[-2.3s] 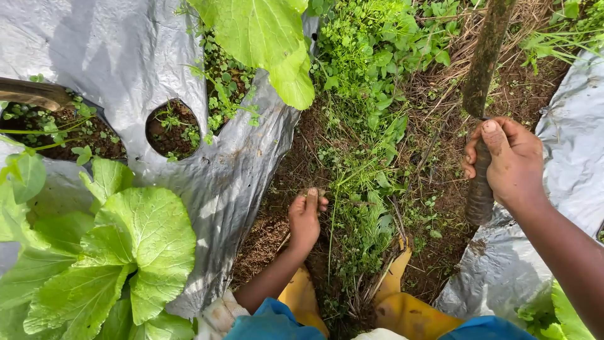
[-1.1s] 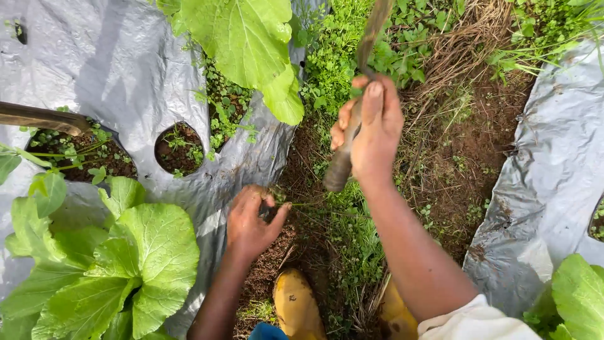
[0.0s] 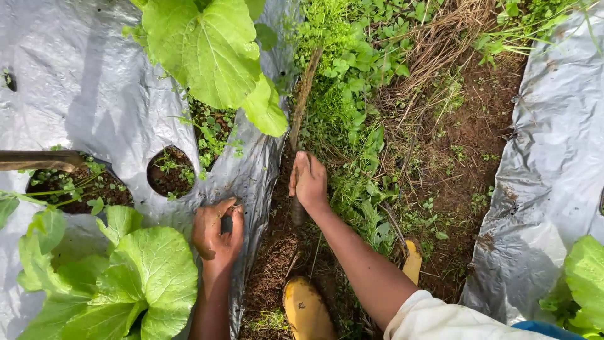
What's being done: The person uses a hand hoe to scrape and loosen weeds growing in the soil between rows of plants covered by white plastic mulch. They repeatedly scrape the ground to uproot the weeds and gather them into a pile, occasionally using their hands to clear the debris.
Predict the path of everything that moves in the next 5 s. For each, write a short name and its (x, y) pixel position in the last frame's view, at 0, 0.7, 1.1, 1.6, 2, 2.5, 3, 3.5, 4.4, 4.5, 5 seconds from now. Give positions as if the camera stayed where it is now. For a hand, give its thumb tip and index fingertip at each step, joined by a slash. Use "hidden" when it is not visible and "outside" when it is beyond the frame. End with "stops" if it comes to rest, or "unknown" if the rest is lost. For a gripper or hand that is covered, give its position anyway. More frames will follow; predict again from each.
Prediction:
rusty flat-bladed hand hoe: (297, 130) (295, 142) (299, 154) (297, 159) (326, 172) (304, 176) (313, 179) (375, 162) (304, 126) (305, 106) (311, 85)
right hand: (302, 154)/(293, 169) (300, 167)/(291, 183) (303, 170)/(300, 186) (302, 186)/(296, 200) (335, 210)/(318, 219) (305, 193)/(300, 209) (309, 204)/(300, 218) (363, 183)/(349, 196) (313, 152)/(306, 166) (313, 129)/(304, 141) (317, 112)/(307, 121)

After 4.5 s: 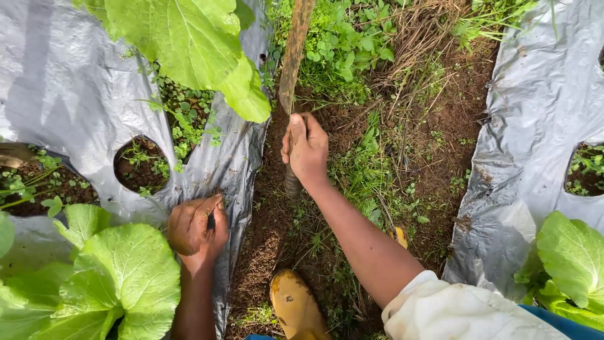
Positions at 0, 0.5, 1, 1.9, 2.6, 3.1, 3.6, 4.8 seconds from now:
rusty flat-bladed hand hoe: (287, 93) (292, 70) (290, 82) (290, 88) (309, 88) (309, 80) (310, 97) (381, 103)
left hand: (213, 204)/(218, 200) (214, 204)/(218, 199) (209, 206)/(210, 215) (214, 206)/(219, 201) (215, 205)/(219, 201) (212, 207)/(217, 203) (212, 203)/(211, 205) (212, 201)/(214, 199)
right hand: (296, 117)/(286, 130) (298, 99)/(289, 109) (297, 104)/(293, 123) (297, 109)/(303, 118) (309, 110)/(300, 128) (309, 110)/(301, 127) (313, 118)/(309, 134) (374, 122)/(366, 133)

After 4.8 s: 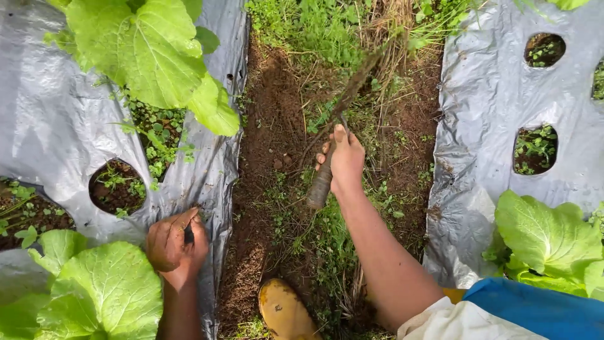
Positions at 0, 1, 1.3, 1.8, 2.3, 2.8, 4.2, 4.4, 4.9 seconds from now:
rusty flat-bladed hand hoe: (342, 109) (397, 126) (398, 117) (441, 79) (282, 107) (262, 116) (261, 201) (238, 180) (266, 109)
left hand: (191, 216)/(193, 213) (216, 189)/(212, 176) (268, 165)/(266, 149) (285, 146)/(277, 131) (285, 152)/(287, 153) (279, 149)/(277, 151) (271, 247)/(271, 243) (264, 224)/(263, 225) (286, 151)/(282, 146)
right hand: (338, 126)/(332, 137) (395, 143)/(394, 150) (393, 138)/(398, 145) (428, 102)/(421, 109) (294, 129)/(288, 130) (372, 99)/(361, 101) (412, 91)/(404, 94) (416, 95)/(410, 99) (425, 103)/(417, 108)

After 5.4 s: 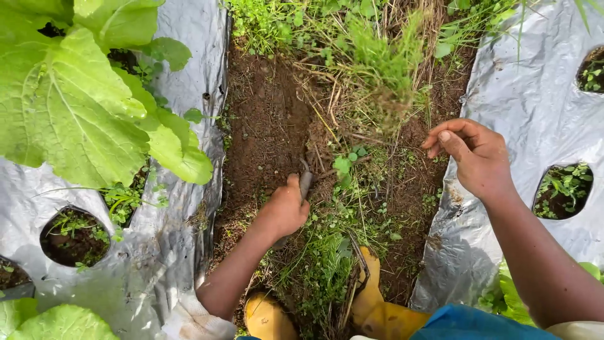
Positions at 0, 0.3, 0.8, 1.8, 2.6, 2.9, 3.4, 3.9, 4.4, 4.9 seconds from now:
rusty flat-bladed hand hoe: (309, 156) (314, 159) (264, 162) (297, 166) (247, 183) (341, 205) (500, 100) (416, 139) (417, 141) (394, 176)
left hand: (304, 209)/(299, 190) (306, 211)/(300, 189) (282, 218)/(266, 205) (308, 224)/(295, 206) (281, 228)/(276, 228) (341, 270)/(342, 246) (288, 208)/(280, 170) (290, 183)/(276, 146) (308, 215)/(273, 162) (317, 217)/(292, 178)
right hand: (442, 133)/(432, 134) (442, 140)/(432, 144) (413, 179)/(402, 176) (419, 202)/(406, 190) (357, 222)/(340, 209) (317, 238)/(301, 236) (446, 124)/(452, 118) (396, 161)/(397, 159) (397, 168)/(398, 166) (383, 211)/(386, 207)

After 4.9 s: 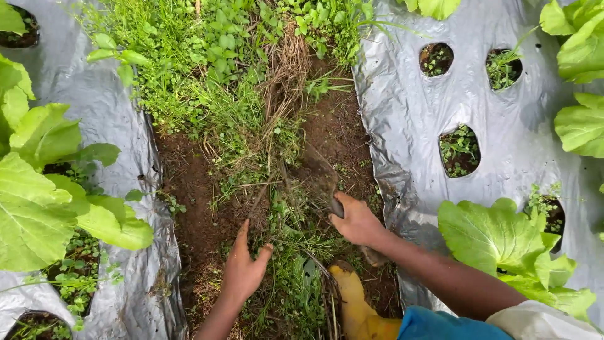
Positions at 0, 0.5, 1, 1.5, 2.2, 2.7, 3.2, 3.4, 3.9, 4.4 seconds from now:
rusty flat-bladed hand hoe: (330, 187) (350, 203) (359, 195) (365, 163) (313, 132) (314, 130) (311, 124) (322, 103) outside (359, 46)
left hand: (273, 245)/(244, 220) (275, 251)/(244, 227) (278, 259)/(245, 230) (269, 265)/(239, 232) (245, 193)/(220, 165) (145, 144)/(126, 104) (63, 156)/(38, 113) (120, 127)/(91, 90) (260, 120)/(228, 93) (251, 141)/(234, 119)
right hand: (334, 220)/(335, 216) (348, 231)/(345, 225) (352, 220)/(356, 219) (355, 181)/(362, 187) (318, 162)/(320, 163) (325, 153)/(325, 147) (323, 145)/(322, 137) (328, 127)/(333, 132) (382, 2)/(393, 5) (348, 66)/(358, 64)

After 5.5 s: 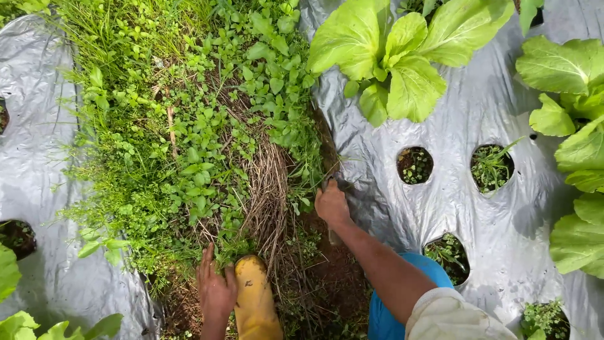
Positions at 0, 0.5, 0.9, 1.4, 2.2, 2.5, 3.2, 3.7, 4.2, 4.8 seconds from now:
rusty flat-bladed hand hoe: (330, 165) (322, 164) (333, 170) (343, 170) (336, 178) (335, 179) (330, 187) (324, 182) (324, 189) (326, 187)
left hand: (233, 265)/(225, 269) (229, 267)/(225, 293) (229, 271)/(224, 288) (228, 274)/(225, 290) (228, 275)/(229, 297) (229, 277)/(230, 296) (225, 279)/(210, 262) (226, 283)/(207, 263) (225, 279)/(210, 263) (223, 286)/(205, 264)
right hand: (320, 190)/(328, 187) (309, 188)/(316, 189) (324, 194)/(337, 182) (331, 195)/(339, 191) (324, 201)/(338, 190) (317, 200)/(321, 202) (319, 211)/(335, 200) (317, 201)/(322, 207) (315, 207)/(318, 217) (313, 209)/(317, 213)

